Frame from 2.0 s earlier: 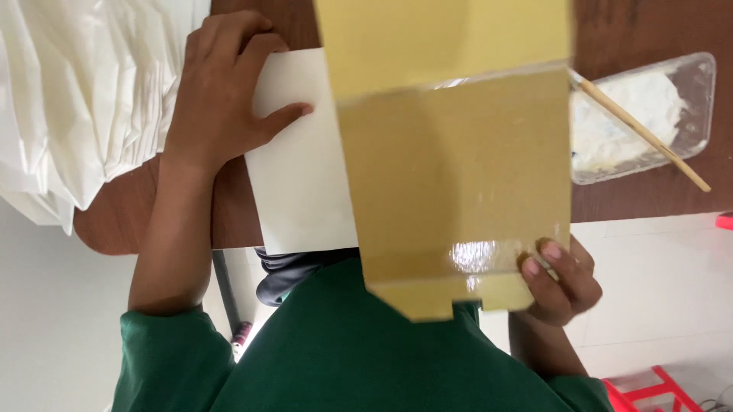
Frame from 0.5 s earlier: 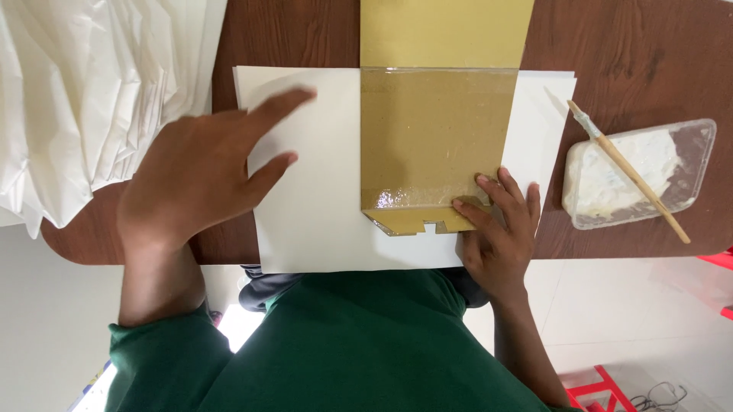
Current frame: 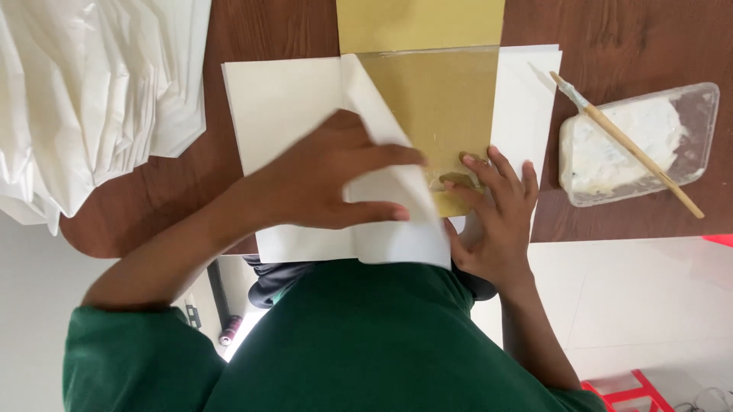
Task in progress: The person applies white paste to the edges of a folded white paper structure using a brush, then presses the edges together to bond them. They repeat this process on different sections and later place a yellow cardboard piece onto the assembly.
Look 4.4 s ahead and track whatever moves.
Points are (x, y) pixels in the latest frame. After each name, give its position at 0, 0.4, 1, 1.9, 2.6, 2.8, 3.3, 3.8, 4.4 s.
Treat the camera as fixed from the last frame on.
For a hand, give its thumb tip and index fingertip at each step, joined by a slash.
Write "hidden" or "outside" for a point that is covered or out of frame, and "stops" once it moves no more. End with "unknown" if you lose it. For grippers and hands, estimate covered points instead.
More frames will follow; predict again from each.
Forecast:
yellow cardboard template: (424, 57) (419, 35) (470, 85) (399, 50) stops
white paper sheet: (395, 172) (415, 155) (403, 167) (401, 183) (422, 165) stops
left hand: (400, 217)/(420, 162) (411, 203)/(430, 155) (395, 159)/(429, 132) unknown
right hand: (447, 218)/(446, 187) (457, 218)/(453, 186) (453, 203)/(458, 184) (366, 294)/(342, 251) (484, 230)/(523, 202) (483, 228)/(514, 203) (474, 232)/(494, 209) (477, 216)/(487, 227) (446, 219)/(457, 230)

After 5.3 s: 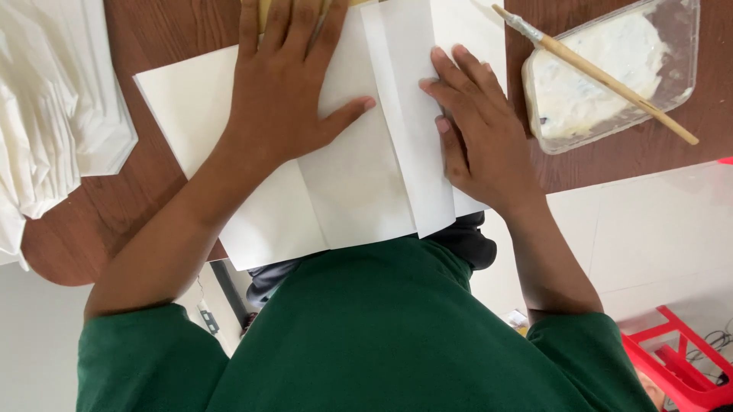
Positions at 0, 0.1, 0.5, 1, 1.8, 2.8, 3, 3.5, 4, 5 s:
white paper sheet: (369, 132) (371, 132) (371, 128) (369, 143) (359, 149) (348, 146) (363, 133) (367, 150) (359, 149) (360, 146)
left hand: (380, 92)/outside (379, 96)/outside (389, 91)/outside (383, 125)/(424, 83) (395, 136)/(416, 111) (366, 163)/(357, 69) (367, 161)/(374, 84) (373, 166)/(378, 89) (372, 166)/(370, 93) (366, 166)/(343, 87)
right hand: (445, 115)/(423, 83) (447, 115)/(423, 79) (439, 117)/(428, 73) (471, 145)/(481, 145) (474, 143)/(485, 164) (386, 157)/(398, 170) (384, 169)/(393, 172) (399, 202)/(390, 149) (441, 199)/(422, 184) (363, 168)/(397, 115)

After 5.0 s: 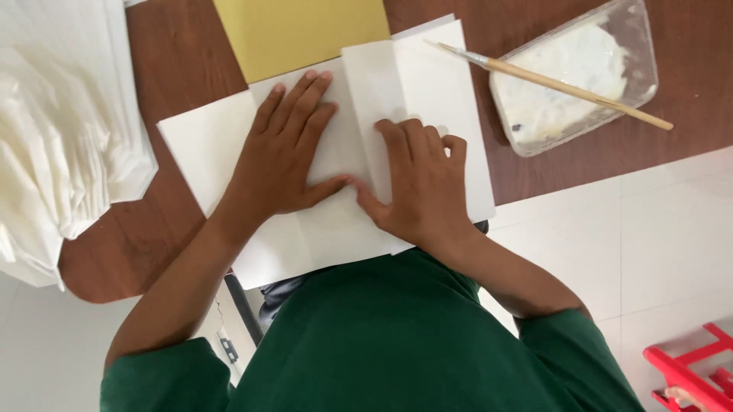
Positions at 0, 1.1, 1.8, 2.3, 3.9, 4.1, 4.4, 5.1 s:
white paper sheet: (349, 154) (371, 179) (385, 142) (385, 142) (385, 142) (385, 142) (385, 142) (347, 161)
wooden-handled brush: (552, 84) (680, 122) outside (648, 236) (661, 244) (695, 218) (687, 173) (526, 206)
clear plastic paste tub: (573, 80) (573, 80) (602, 79) (603, 78) (601, 85) (603, 87) (579, 79) (579, 79)
left hand: (359, 175)/(335, 107) (367, 158)/(356, 105) (556, 157)/(557, 47) (549, 161)/(556, 66) (555, 163)/(563, 69) (563, 164)/(567, 61) (551, 171)/(546, 35) (371, 208)/(333, 92)
right hand: (356, 176)/(382, 127) (683, 127)/(689, 122) outside (648, 233)/(624, 222) (660, 237)/(656, 239) outside/(715, 237) outside/(714, 177) (513, 210)/(500, 194)

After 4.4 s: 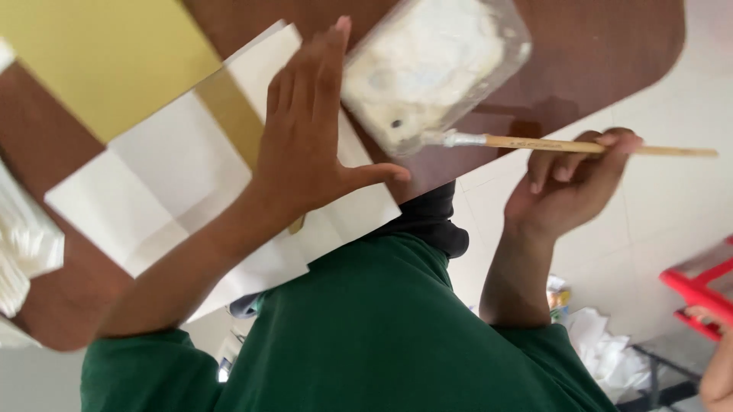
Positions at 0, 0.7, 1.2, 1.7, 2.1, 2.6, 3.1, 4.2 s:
white paper sheet: (235, 183) (221, 196) (216, 198) stops
wooden-handled brush: (567, 145) (368, 230) (330, 254) (253, 181) (294, 278) (215, 125) (277, 245) (240, 131)
left hand: (410, 176)/(346, 39) (257, 238)/(181, 133) (245, 243)/(180, 130) (246, 244)/(179, 132) (245, 244)/(182, 129) (248, 245)/(182, 132) (255, 244)/(184, 130) (258, 245)/(184, 132)
right hand: (634, 148)/(594, 146) (353, 237)/(354, 214) (301, 262)/(329, 245) (230, 190)/(251, 166) (273, 276)/(279, 248) (170, 138)/(228, 132) (254, 260)/(273, 224) (187, 140)/(246, 142)

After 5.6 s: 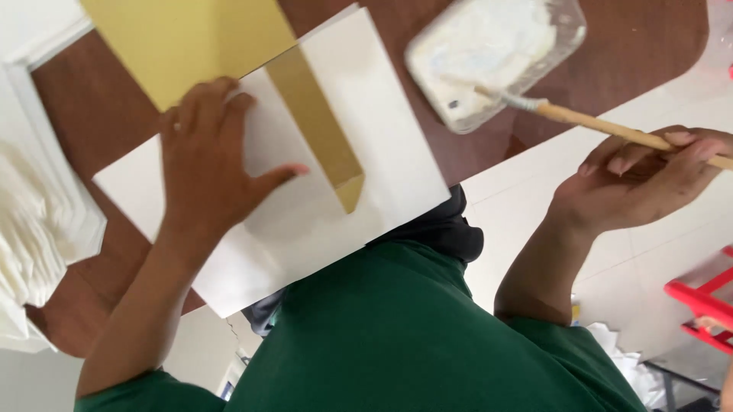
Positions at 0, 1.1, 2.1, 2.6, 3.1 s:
wooden-handled brush: (619, 132) (598, 171) (633, 184) (653, 128) (563, 139)
clear plastic paste tub: (495, 51) (521, 29) (521, 29) (516, 27) (482, 39)
left hand: (312, 168)/(246, 100) (487, 144)/(437, 62) (486, 140)/(438, 54) (491, 133)/(425, 45) (299, 180)/(259, 150)
right hand: (704, 154)/(663, 146) (603, 175)/(568, 167) (635, 190)/(606, 173) (692, 133)/(653, 131) (620, 131)/(575, 137)

